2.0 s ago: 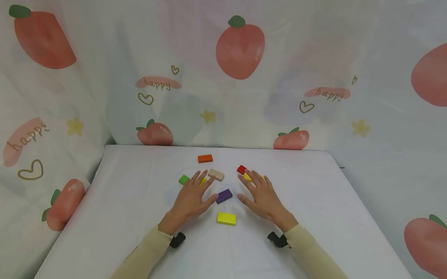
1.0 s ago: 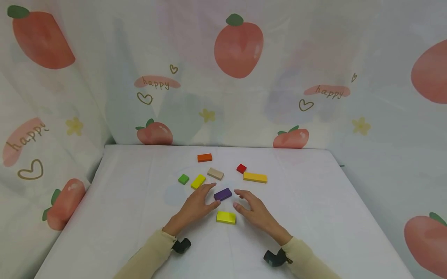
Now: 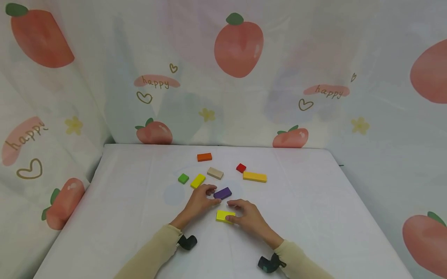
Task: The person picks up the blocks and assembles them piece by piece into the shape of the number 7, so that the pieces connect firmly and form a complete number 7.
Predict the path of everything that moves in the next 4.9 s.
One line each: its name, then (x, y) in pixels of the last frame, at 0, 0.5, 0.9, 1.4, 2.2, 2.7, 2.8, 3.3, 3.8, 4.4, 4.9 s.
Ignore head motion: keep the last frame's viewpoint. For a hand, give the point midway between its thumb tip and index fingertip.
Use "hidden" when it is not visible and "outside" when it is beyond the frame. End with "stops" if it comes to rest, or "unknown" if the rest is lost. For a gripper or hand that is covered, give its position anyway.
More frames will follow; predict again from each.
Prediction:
purple rectangular block: (223, 194) (223, 194) (222, 194) (222, 193) (221, 193) (221, 195) (220, 196) (219, 200) (219, 204) (219, 206) (220, 208)
yellow rectangular block: (226, 216) (226, 216) (226, 217) (226, 216) (233, 207) (237, 200) (237, 199) (238, 196) (237, 195) (234, 195) (233, 196)
left hand: (227, 194) (228, 195) (228, 195) (228, 195) (227, 195) (227, 199) (226, 199) (226, 204) (225, 208) (226, 209) (227, 211)
right hand: (235, 210) (234, 213) (233, 216) (234, 216) (241, 207) (244, 200) (244, 199) (246, 196) (245, 194) (243, 193) (241, 194)

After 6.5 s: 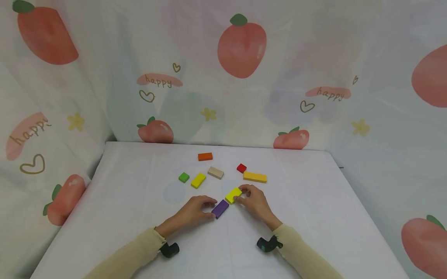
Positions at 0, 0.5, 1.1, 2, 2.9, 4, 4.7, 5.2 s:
left hand: (224, 209) (225, 210) (226, 210) (229, 209) (232, 211) (238, 200) stops
right hand: (245, 193) (245, 193) (244, 193) (243, 192) (243, 191) (243, 191) (245, 186) (246, 176)

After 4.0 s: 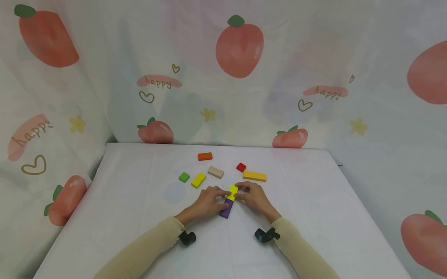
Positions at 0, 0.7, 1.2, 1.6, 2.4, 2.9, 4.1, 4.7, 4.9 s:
right hand: (243, 190) (245, 185) (246, 175) (240, 170) (231, 170) (228, 172) (229, 173) (233, 172) (235, 172)

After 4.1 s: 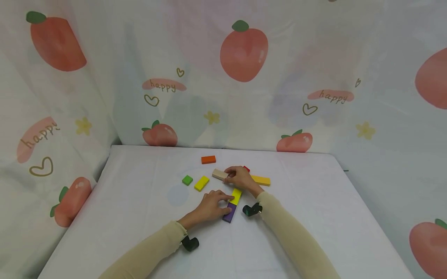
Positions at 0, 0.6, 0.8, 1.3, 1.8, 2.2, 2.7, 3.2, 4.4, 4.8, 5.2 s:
natural wood block: (220, 175) (225, 174) (226, 174) (229, 175) (233, 176) (236, 176) (238, 176) (240, 177) (244, 178) stops
long golden-yellow block: (261, 180) (261, 180) (264, 181) (266, 181) (268, 181) (271, 180) stops
right hand: (232, 176) (236, 175) (238, 175) (241, 176) (245, 176) (248, 176) (250, 176) (251, 174) (254, 172) stops

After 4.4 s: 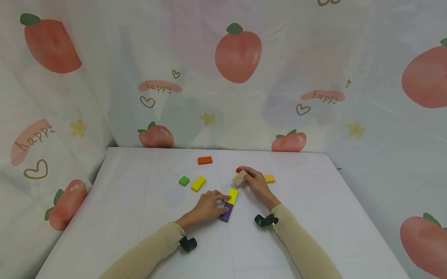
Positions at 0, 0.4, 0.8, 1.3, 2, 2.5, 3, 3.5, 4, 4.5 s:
right hand: (250, 171) (250, 171) (250, 171) (250, 172) (248, 174) (246, 175) (246, 176) (247, 178) stops

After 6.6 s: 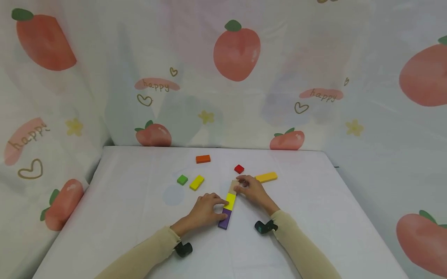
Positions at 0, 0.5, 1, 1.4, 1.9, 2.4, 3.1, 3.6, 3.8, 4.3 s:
right hand: (244, 182) (246, 179) (253, 172) (261, 169) (271, 167) (278, 169) (282, 172) (280, 176) stops

